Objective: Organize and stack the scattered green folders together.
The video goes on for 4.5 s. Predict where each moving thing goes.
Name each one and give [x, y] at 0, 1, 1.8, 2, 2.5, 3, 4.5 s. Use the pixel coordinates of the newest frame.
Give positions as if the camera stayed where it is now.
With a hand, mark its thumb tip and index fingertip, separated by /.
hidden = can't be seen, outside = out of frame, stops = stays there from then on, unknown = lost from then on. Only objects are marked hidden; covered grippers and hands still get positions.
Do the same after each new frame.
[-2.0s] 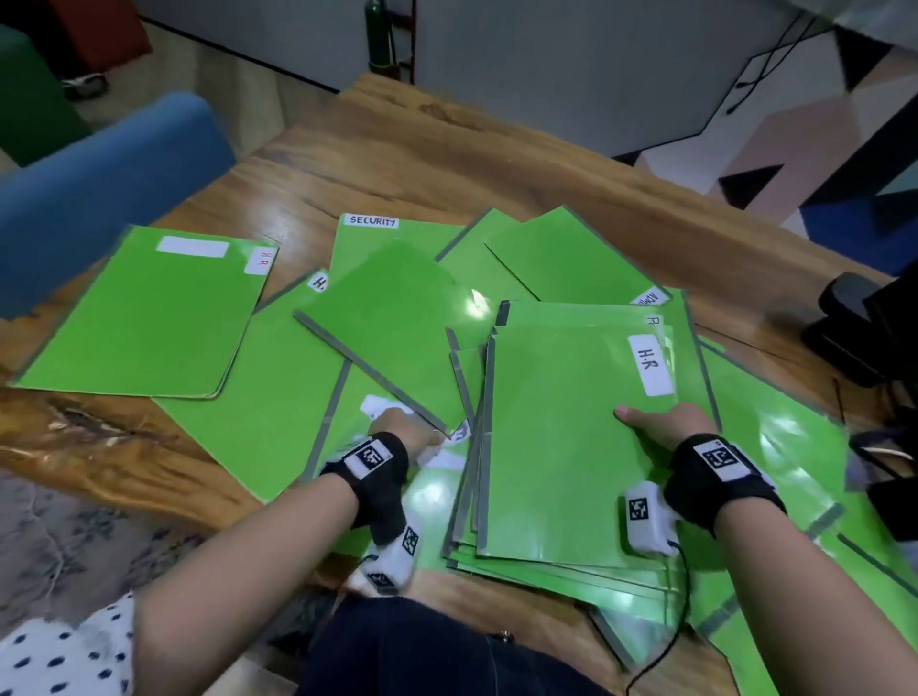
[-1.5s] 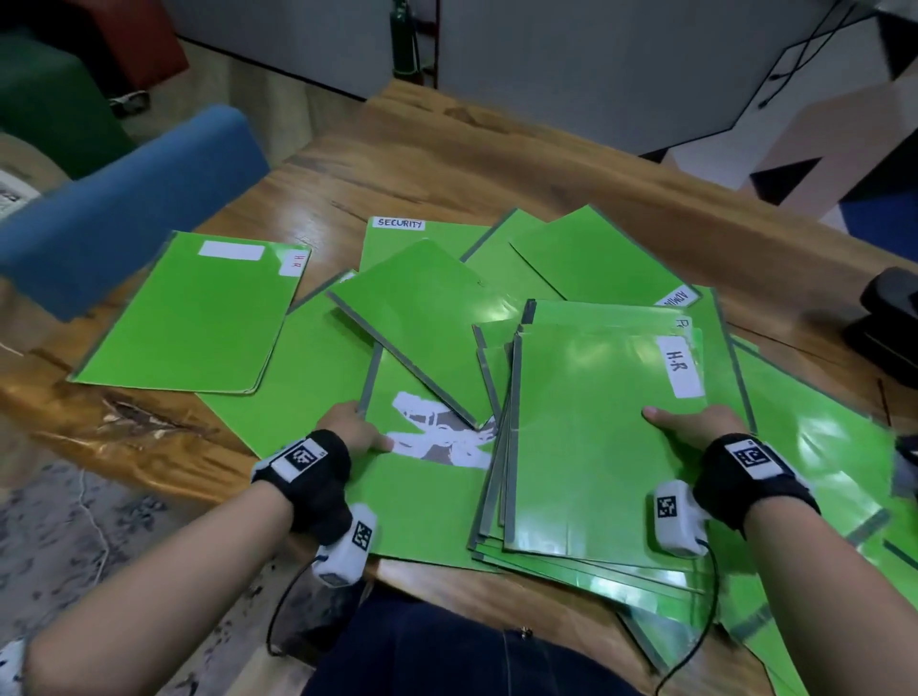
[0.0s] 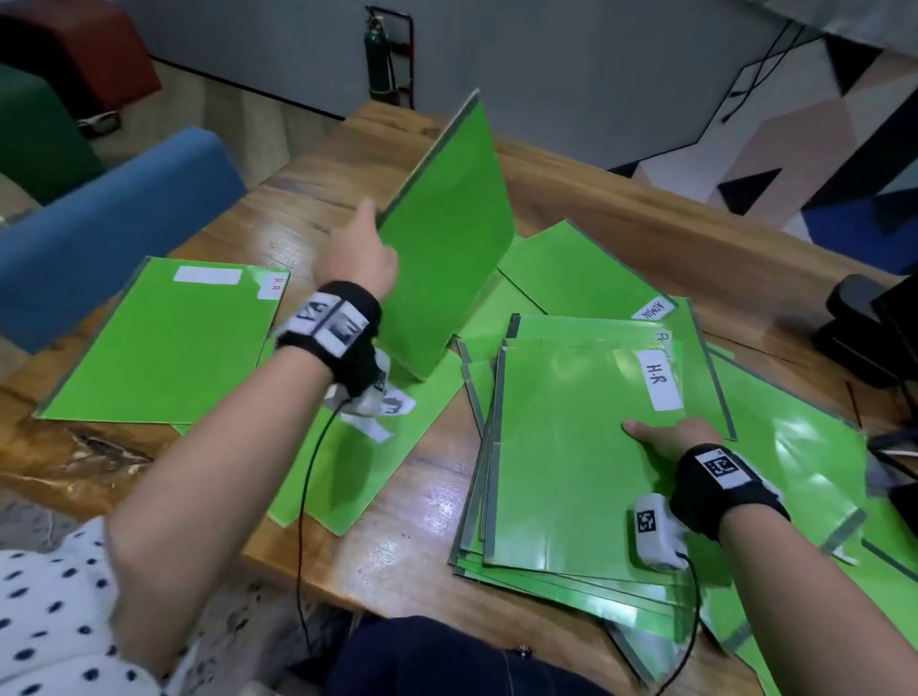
stack of green folders: [581, 459] [582, 458] [613, 481] [573, 479] [561, 472] [567, 464] [573, 460]
plain green folder with grey spine: [448, 237] [390, 392] [502, 430] [534, 447] [568, 450] [576, 449] [578, 450]
green folder with torn label: [376, 423] [355, 515] [503, 554] [524, 566] hidden hidden hidden
green folder with black H.R label: [287, 474] [287, 474] [287, 474] [287, 474] [287, 474] [340, 450] [326, 468]
green folder with blank and red H.R labels: [169, 342] [169, 342] [169, 342] [169, 342] [169, 342] [169, 342] [209, 337]
left hand: [365, 246]/[372, 218] [303, 365]/[295, 356] [423, 437]/[415, 406] [449, 446]/[445, 411] [450, 405]/[435, 402] [382, 429]/[361, 423] [283, 389]/[251, 367]
right hand: [623, 429]/[669, 447] [618, 430]/[663, 453] [621, 469]/[649, 485] [626, 469]/[636, 479] [614, 450]/[652, 478] [611, 439]/[645, 470] [610, 433]/[647, 471]

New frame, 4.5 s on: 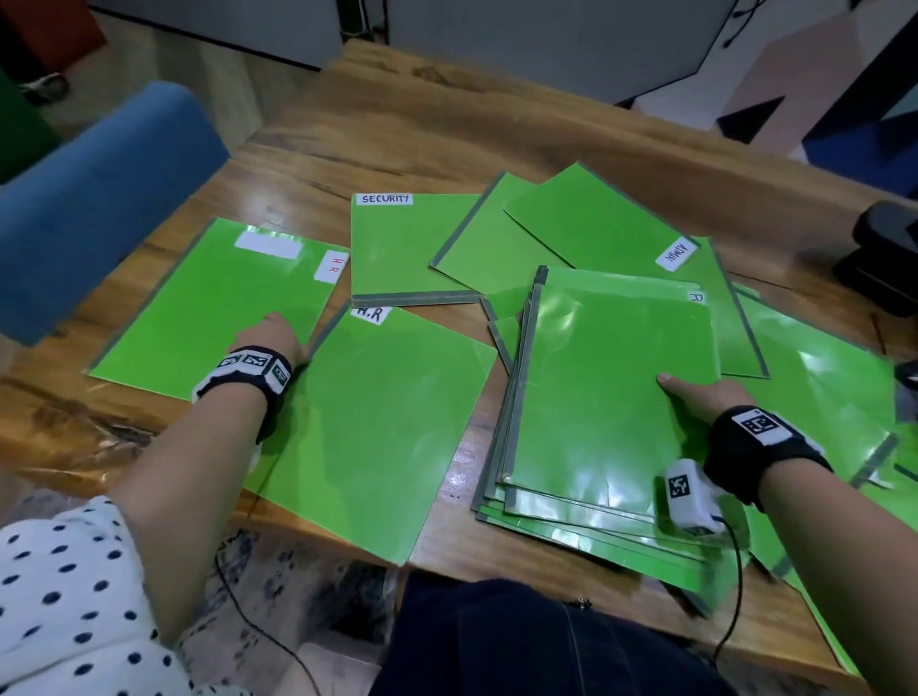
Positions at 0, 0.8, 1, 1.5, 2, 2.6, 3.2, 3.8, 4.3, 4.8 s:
green folder with black H.R label: [376, 431] [376, 431] [376, 431] [376, 431] [376, 431] [376, 431] [395, 550] [458, 300] [573, 510] hidden
green folder with blank and red H.R labels: [227, 309] [211, 281] [265, 304] [294, 325] [313, 281] [336, 170] [404, 417] [453, 271] [582, 391] [629, 404]
left hand: [307, 359]/[270, 339] [262, 273]/[261, 253] [316, 314]/[318, 299] [235, 378]/[160, 356] [191, 249]/[163, 223] [206, 164]/[194, 117] [349, 406]/[266, 372] [375, 247]/[382, 226] [496, 393]/[459, 379] [562, 390]/[504, 387]
right hand: [649, 379]/[685, 414] [654, 375]/[697, 407] [650, 374]/[691, 409] [653, 373]/[692, 409] [650, 370]/[688, 402] [650, 367]/[687, 398] [647, 372]/[685, 400] [648, 379]/[681, 405] [681, 368]/[682, 394] [647, 384]/[700, 393]

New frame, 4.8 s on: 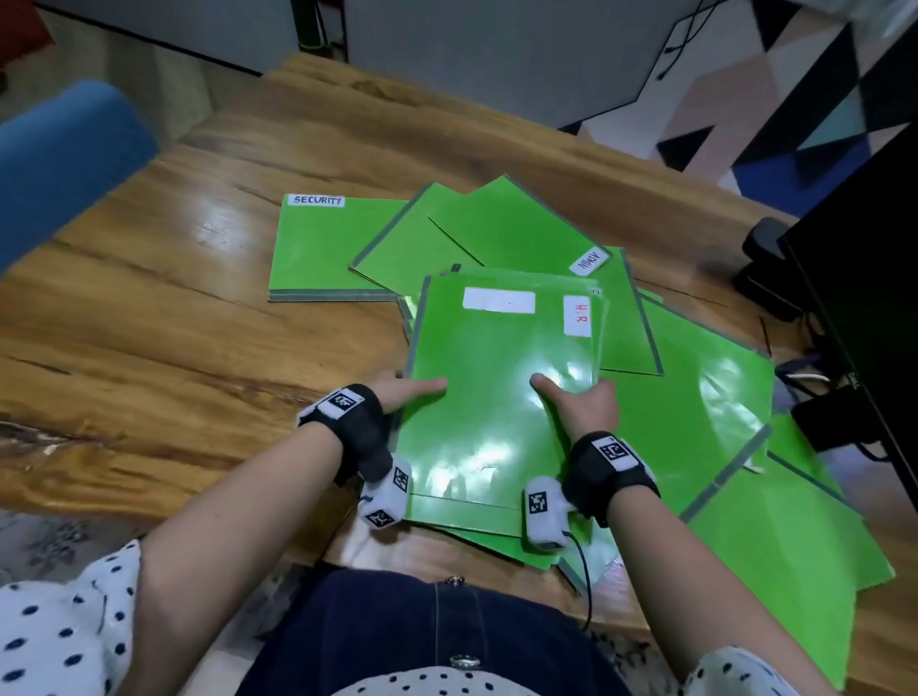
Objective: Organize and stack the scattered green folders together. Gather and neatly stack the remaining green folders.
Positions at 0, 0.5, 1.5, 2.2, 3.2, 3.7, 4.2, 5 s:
stack of green folders: [495, 409] [447, 359] [395, 393] [392, 396] [386, 393] [378, 396] [371, 397] [346, 403]
green folder with blank and red H.R labels: [495, 390] [444, 359] [395, 386] [394, 386] [386, 385] [379, 386] [371, 387] [344, 396]
green folder with black scribble: [674, 423] [674, 423] [586, 440] [664, 418] [567, 429] [546, 418] [536, 461] [522, 463]
green folder with large red HR label: hidden [560, 540] [560, 540] [560, 540] [560, 540] [560, 540] [540, 471] [513, 478]
left hand: [453, 382]/[408, 382] [400, 362]/[353, 351] [349, 381]/[302, 396] [351, 382]/[305, 400] [344, 387]/[301, 407] [345, 384]/[298, 406] [337, 387]/[292, 401] [297, 392]/[248, 408]
right hand: [535, 378]/[589, 386] [522, 355]/[549, 345] [601, 453]/[658, 466] [717, 374]/[772, 360] [532, 369]/[500, 345] [566, 447]/[647, 439] [592, 464]/[637, 446] [574, 435]/[614, 422]

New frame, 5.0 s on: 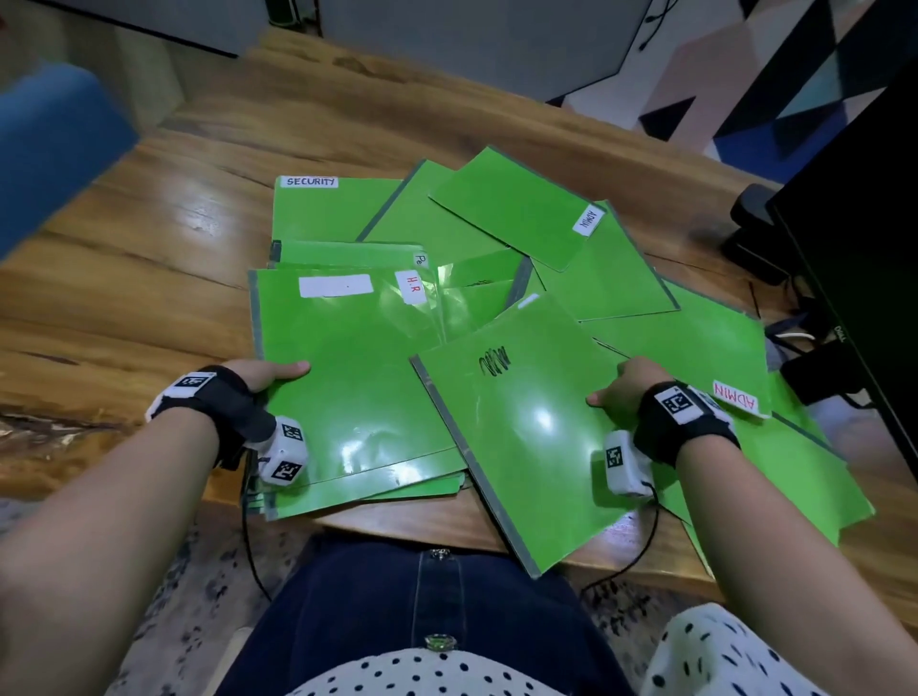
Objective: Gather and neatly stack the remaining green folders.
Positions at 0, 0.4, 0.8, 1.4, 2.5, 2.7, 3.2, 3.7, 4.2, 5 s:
stack of green folders: [359, 380] [356, 382] [348, 388] [339, 384] [346, 390] [347, 386] [346, 384] [337, 379] [303, 382] [290, 392]
green folder with blank and red H.R labels: [356, 373] [357, 372] [348, 376] [264, 327] hidden hidden hidden hidden hidden hidden
green folder with black scribble: [534, 428] [536, 326] [493, 165] [385, 383] [355, 386] [353, 382] [352, 381] [342, 374] [308, 379] [244, 379]
green folder with large red HR label: [538, 433] [557, 427] [475, 244] [368, 366] [424, 308] [427, 307] [427, 305] [421, 300] [386, 288] hidden
bunch of plain green folders: hidden hidden [508, 386] [508, 386] [524, 360] [529, 361] [505, 375] [514, 377] [505, 332] [337, 360]
left hand: [311, 371]/[261, 390] [304, 368]/[256, 387] [296, 376]/[259, 391] [310, 349]/[276, 376] [303, 371]/[254, 387] [301, 371]/[252, 388] [302, 380]/[257, 383] [290, 380]/[236, 388] [253, 372]/[203, 391] [230, 321]/[219, 353]
right hand: [582, 399]/[618, 385] [581, 282]/[601, 258] [565, 146]/[583, 125] [446, 378]/[477, 349] [484, 400]/[514, 389] [485, 385]/[545, 358] [482, 423]/[521, 388] [558, 407]/[613, 399] [574, 366]/[603, 387] [453, 383]/[477, 386]

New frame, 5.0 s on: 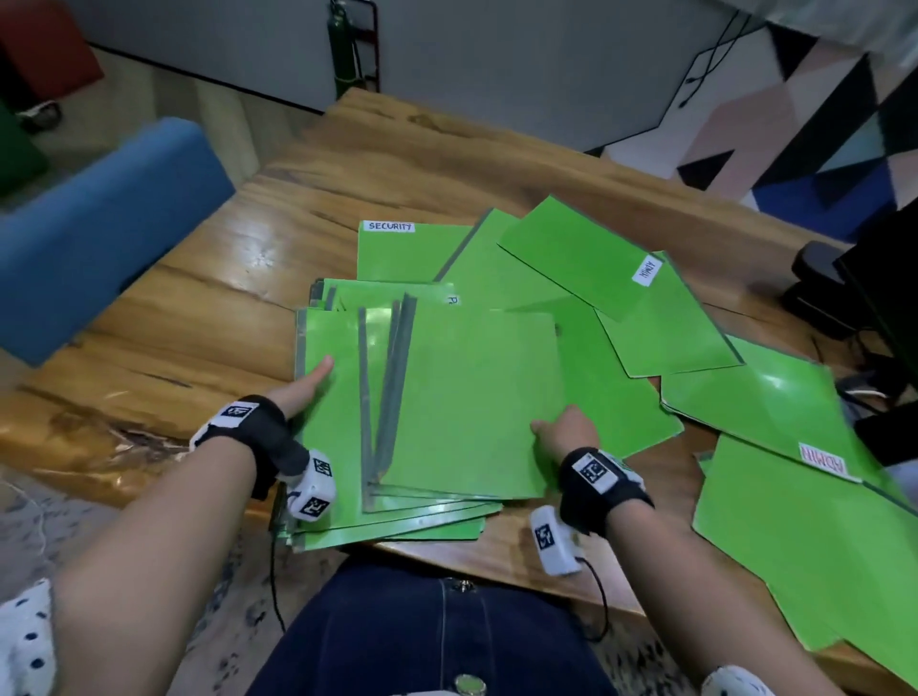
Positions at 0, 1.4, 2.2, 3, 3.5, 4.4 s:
stack of green folders: [373, 423] [405, 406] stops
bunch of plain green folders: [470, 402] [414, 398] stops
green folder with scribbled-out word: [602, 387] [567, 380] [606, 406] stops
plain green folder with grey spine: [667, 330] [667, 330] [612, 395] [759, 288] [642, 340] [569, 414]
left hand: [332, 355]/[307, 382] [374, 395]/[331, 404] [346, 444]/[366, 379] stops
right hand: [535, 423]/[555, 428] [581, 394]/[616, 365] [634, 442]/[687, 454] [856, 246]/[863, 232] [643, 217]/[619, 194] [610, 436]/[639, 452]

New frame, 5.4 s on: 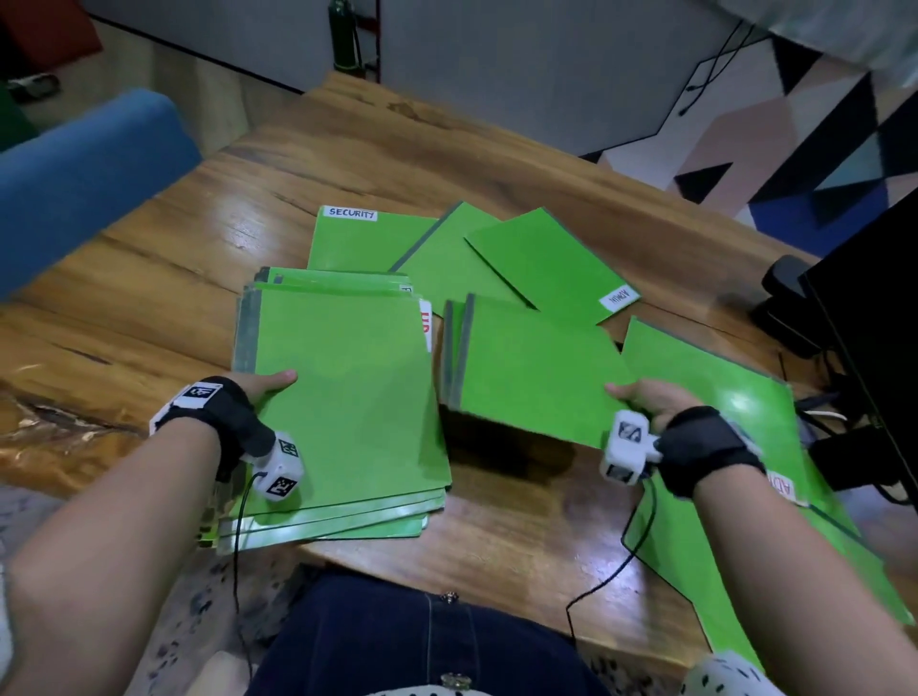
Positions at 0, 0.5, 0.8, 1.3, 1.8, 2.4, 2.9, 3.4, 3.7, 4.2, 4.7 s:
stack of green folders: [341, 402] [313, 405] [317, 413] [353, 400] [347, 395] [387, 375] [394, 394] stops
bunch of plain green folders: [347, 395] [306, 387] [275, 387] [274, 352] hidden hidden hidden hidden hidden hidden hidden
green folder with scribbled-out word: [516, 366] [446, 339] [383, 378] [372, 381] [346, 388] hidden hidden hidden hidden hidden hidden
plain green folder with grey spine: [542, 370] [455, 376] [409, 398] [391, 370] [352, 381] [395, 371] [403, 390] [395, 389] stops
green folder with red ADMIN label: [717, 395] [717, 395] [717, 395] [717, 395] [717, 395] [682, 386] [584, 396] [576, 409] [569, 410] stops
plain green folder with grey spine: [760, 560] [760, 560] [760, 560] [760, 560] [760, 560] [760, 560] [760, 560] [760, 560] [756, 548] [747, 507] [642, 259]
left hand: [298, 384]/[258, 394] [284, 412]/[263, 378] [251, 325]/[250, 385] [305, 332]/[267, 370] [323, 381]/[268, 386] [342, 343]/[299, 373] [353, 357]/[312, 384] [321, 401]/[324, 366] [299, 434]/[351, 358] [313, 430]/[341, 358] [299, 435]/[352, 357]
right hand: [596, 396]/[624, 406] [517, 381]/[523, 354] [473, 378]/[494, 356] [466, 378]/[482, 358] [437, 423]/[444, 381] [579, 428]/[618, 401] [565, 454]/[596, 442] [575, 488]/[598, 437] [609, 493]/[691, 511] [644, 452]/[644, 468] [763, 242]/[749, 203]

